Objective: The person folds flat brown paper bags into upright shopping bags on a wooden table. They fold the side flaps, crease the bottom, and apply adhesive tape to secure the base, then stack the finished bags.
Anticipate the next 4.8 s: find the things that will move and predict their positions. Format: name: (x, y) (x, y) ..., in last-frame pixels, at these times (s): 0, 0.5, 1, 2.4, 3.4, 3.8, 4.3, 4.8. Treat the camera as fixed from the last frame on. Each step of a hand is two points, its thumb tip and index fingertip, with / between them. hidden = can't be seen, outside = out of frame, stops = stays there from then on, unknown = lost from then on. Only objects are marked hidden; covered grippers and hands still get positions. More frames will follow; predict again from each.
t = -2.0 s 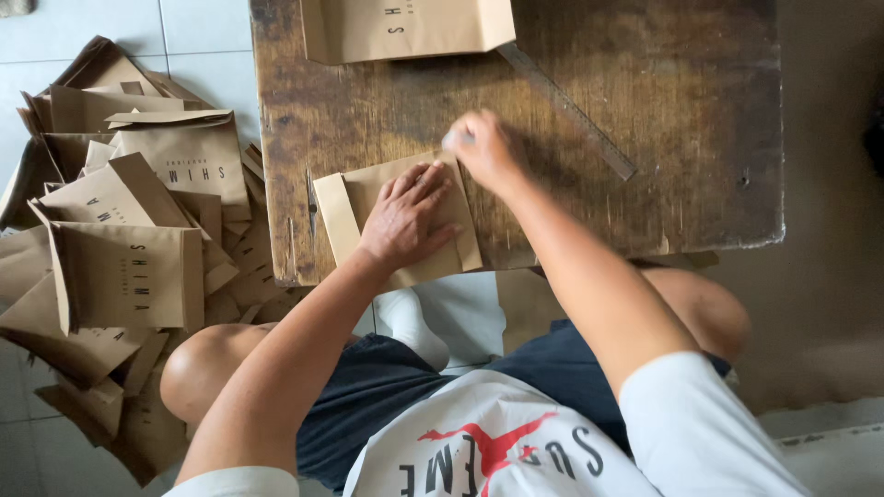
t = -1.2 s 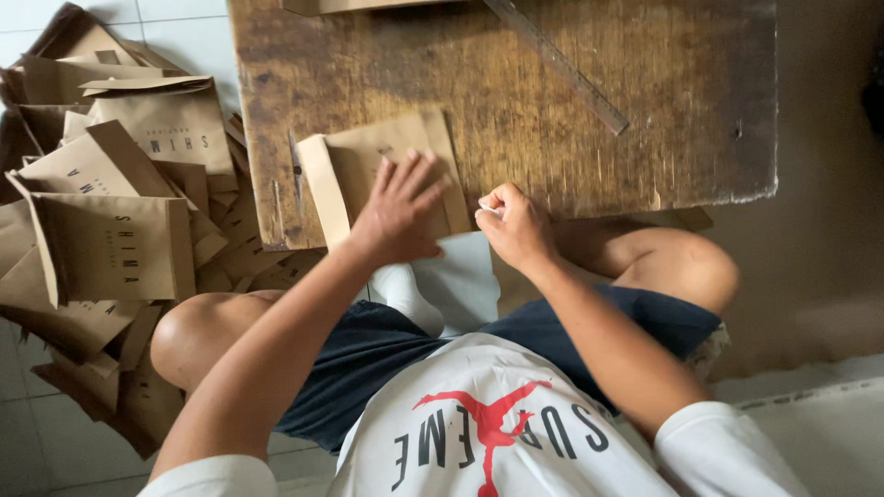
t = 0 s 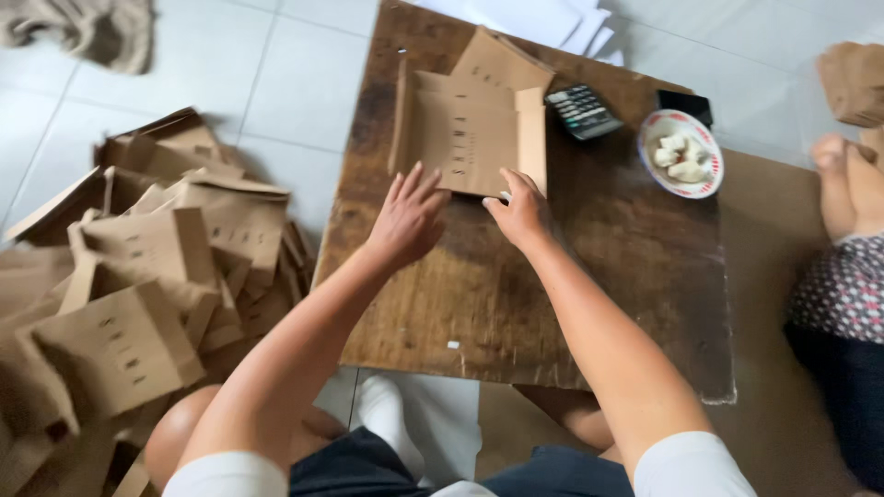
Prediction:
brown SHIMA paper bag: (470, 141) (481, 142) (471, 318) (448, 313) (447, 292) (473, 302) (464, 297) (460, 317)
small white creasing tool: (503, 199) (515, 189) (542, 327) (512, 341) (508, 367) (507, 339) (506, 306) (529, 322)
left hand: (441, 226)/(448, 196) (447, 180)/(442, 184) (439, 387)/(437, 364) (492, 351)/(497, 300) (482, 325)/(484, 280) (462, 334)/(465, 323) (469, 338)/(456, 284) (474, 322)/(468, 309)
right hand: (488, 201)/(502, 172) (509, 191)/(508, 185) (529, 331)/(527, 315) (508, 343)/(509, 340) (519, 369)/(509, 370) (471, 388)/(467, 391) (507, 309)/(507, 318) (525, 326)/(522, 305)

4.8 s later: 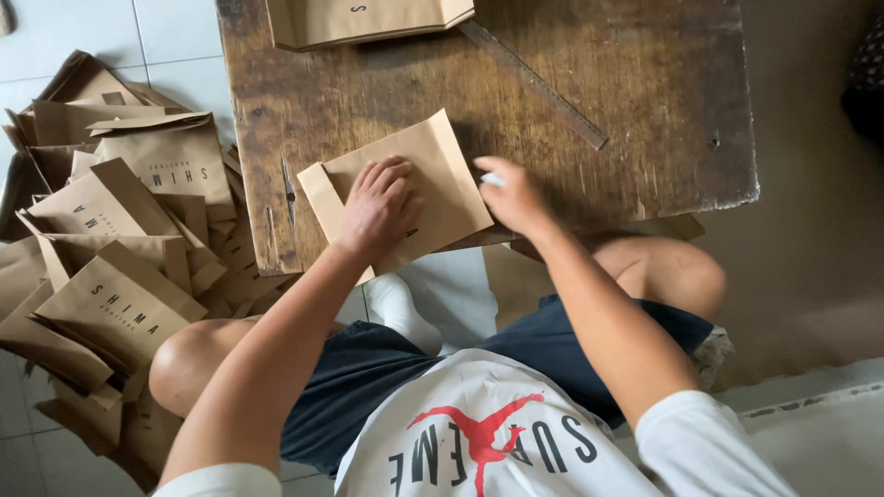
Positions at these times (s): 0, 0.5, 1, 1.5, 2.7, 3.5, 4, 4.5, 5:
brown SHIMA paper bag: (396, 196) (380, 196) (382, 200) (378, 196) (109, 312) stops
brown SHIMA paper bag: (367, 18) (367, 18) (367, 18) (367, 18) (367, 18) outside outside (375, 9) (407, 170)
small white creasing tool: (490, 179) (460, 210) (462, 183) (426, 124) (283, 202) (378, 99) (439, 34) (474, 70) (527, 212)
left hand: (426, 197)/(416, 186) (443, 202)/(429, 166) (448, 220)/(429, 160) (446, 232)/(423, 153) (199, 283)/(157, 249) (380, 71)/(371, 50) (363, 55)/(361, 43) (369, 95)/(364, 101) (460, 290)/(457, 242)
right hand: (486, 186)/(478, 163) (453, 215)/(449, 181) (461, 187)/(462, 184) (433, 128)/(425, 129) (277, 212)/(281, 203) (438, 56)/(423, 27) (441, 41)/(434, 36) (454, 70)/(454, 55) (511, 205)/(506, 191)

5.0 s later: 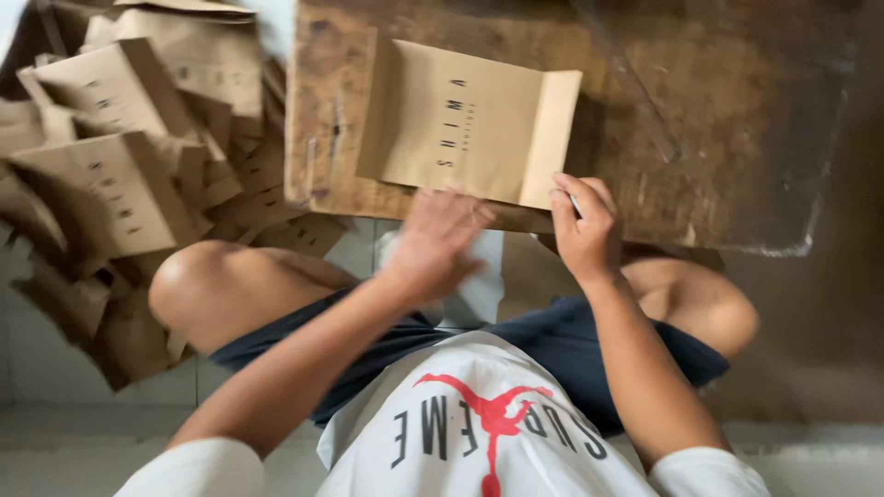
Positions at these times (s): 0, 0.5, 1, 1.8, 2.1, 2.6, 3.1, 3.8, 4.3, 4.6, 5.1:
brown SHIMA paper bag: (467, 124) (466, 119) (468, 112) (491, 116) (496, 115) (492, 112) (495, 111) (484, 111) (497, 103) (497, 130) (486, 142)
small white creasing tool: (572, 203) (557, 203) (544, 203) hidden hidden hidden hidden hidden hidden (520, 202) (492, 23)
left hand: (478, 266)/(491, 216) (426, 213)/(406, 165) (424, 205)/(419, 186) (431, 97)/(414, 80) (438, 97)/(416, 31) (437, 101)/(411, 36) (440, 110)/(432, 88) (445, 147)/(423, 88) (443, 149)/(432, 86) (477, 221)/(491, 145) (469, 230)/(499, 158)
right hand: (557, 191)/(557, 174) (523, 214)/(531, 182) (526, 211)/(529, 190) (486, 217)/(485, 208) (494, 222)/(481, 213) (489, 224)/(481, 217) (497, 207)/(502, 196) (419, 40)/(429, 38) (489, 238)/(485, 242) (522, 208)/(516, 198) (491, 33)/(488, 22)

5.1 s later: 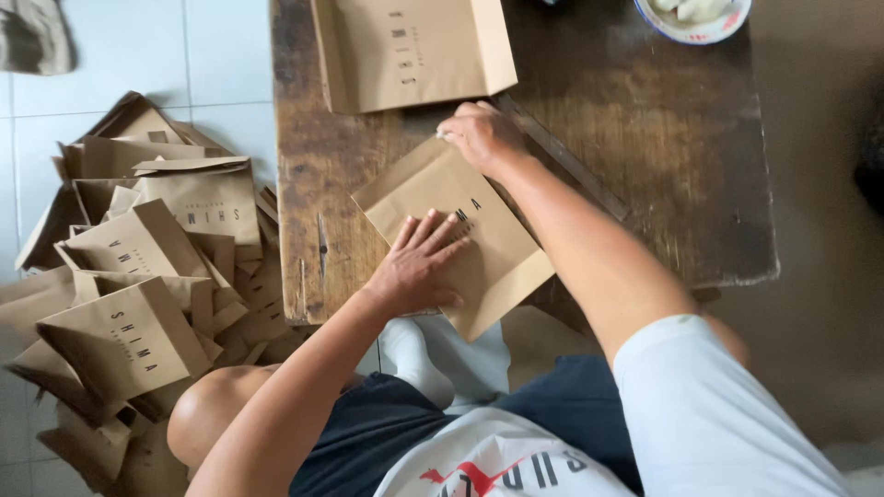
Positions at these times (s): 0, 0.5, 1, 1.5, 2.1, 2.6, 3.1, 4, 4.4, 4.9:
brown SHIMA paper bag: (453, 232) (461, 226) (431, 245) (412, 245) (411, 246) (413, 246) (414, 236) (417, 247) (402, 257) (398, 256)
small white creasing tool: (442, 133) (553, 282) (535, 233) (503, 278) (515, 257) (489, 159) (511, 286) (529, 210) (478, 266) (479, 248)
left hand: (457, 307)/(471, 239) (458, 302)/(471, 236) (459, 285)/(450, 234) (461, 250)/(469, 218) (475, 281)/(477, 219) (477, 274)/(473, 214) (473, 253)/(467, 212) (446, 277)/(440, 227) (447, 256)/(466, 226) (460, 266)/(456, 225)
right hand: (443, 140)/(439, 132) (567, 280)/(553, 280) (526, 240)/(517, 225) (484, 288)/(498, 242) (507, 259)/(513, 260) (478, 165)/(486, 160) (517, 292)/(513, 291) (523, 212)/(529, 212) (475, 269)/(467, 252) (474, 250)/(472, 216)

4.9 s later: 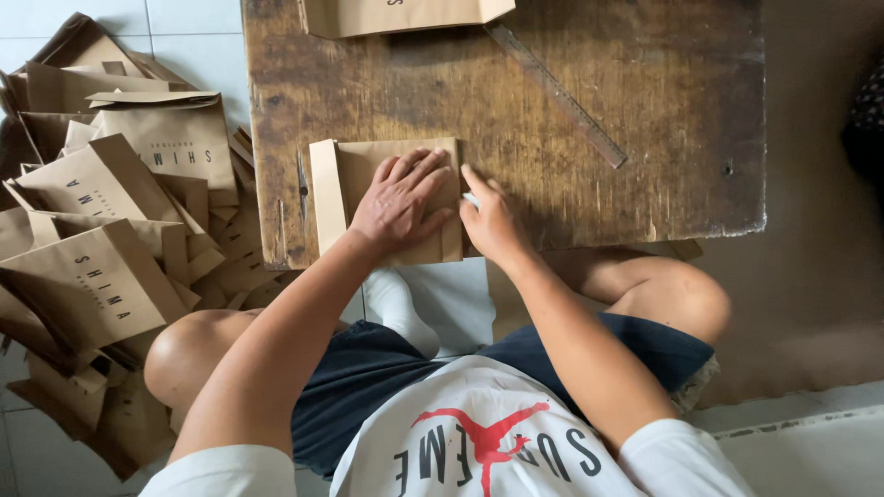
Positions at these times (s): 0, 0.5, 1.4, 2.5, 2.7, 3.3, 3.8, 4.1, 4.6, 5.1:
brown SHIMA paper bag: (387, 202) (388, 204) (386, 202) (376, 183) (377, 186) (187, 238) (77, 295) stops
brown SHIMA paper bag: (403, 14) (403, 14) (403, 14) (403, 14) (403, 14) (403, 14) (403, 14) (403, 14) outside (407, 184)
small white creasing tool: (470, 199) (466, 182) hidden hidden (476, 238) (298, 237) (394, 162) (465, 51) (497, 127) (529, 205)
left hand: (450, 217)/(447, 173) (450, 221)/(450, 177) (444, 248)/(447, 176) (445, 233)/(434, 140) (418, 238)/(445, 191) (272, 279)/(285, 257) (307, 200)/(301, 197) (399, 56)/(390, 7) (373, 21)/(366, 30) (387, 262)/(382, 249)
right hand: (464, 201)/(463, 165) (462, 183)/(458, 154) (474, 184)/(475, 190) (467, 253)/(453, 256) (473, 243)/(468, 235) (293, 246)/(300, 233) (387, 164)/(396, 162) (450, 61)/(453, 39) (456, 28)/(450, 22) (512, 192)/(511, 188)

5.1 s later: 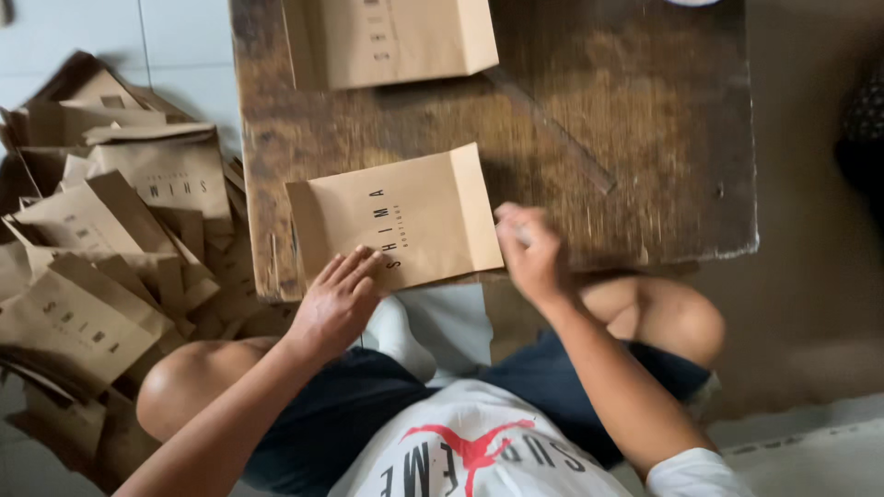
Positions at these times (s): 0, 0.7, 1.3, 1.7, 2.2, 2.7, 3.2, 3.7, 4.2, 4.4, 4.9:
brown SHIMA paper bag: (396, 221) (381, 229) (395, 226) (395, 226) (395, 226) (432, 213) (428, 197) (431, 193) (434, 190) stops
small white creasing tool: (519, 236) (469, 242) (549, 220) (501, 318) (486, 298) (474, 246) hidden hidden hidden hidden hidden
left hand: (380, 295)/(374, 282) (438, 234)/(442, 204) (482, 295)/(477, 252) (489, 319)/(486, 314) (447, 303)/(435, 288) (425, 261)/(429, 211) (408, 254)/(399, 228) (417, 251)/(415, 238) (372, 192)/(354, 135) (390, 188)/(361, 140) (390, 189)/(361, 146)
right hand: (502, 224)/(501, 219) (465, 254)/(473, 214) (545, 227)/(529, 220) (498, 332)/(503, 343) (486, 284)/(471, 278) (467, 248)/(466, 241) (457, 265)/(460, 230) (439, 287)/(457, 236) (441, 290)/(437, 279) (442, 290)/(434, 283) (443, 292)/(433, 287)

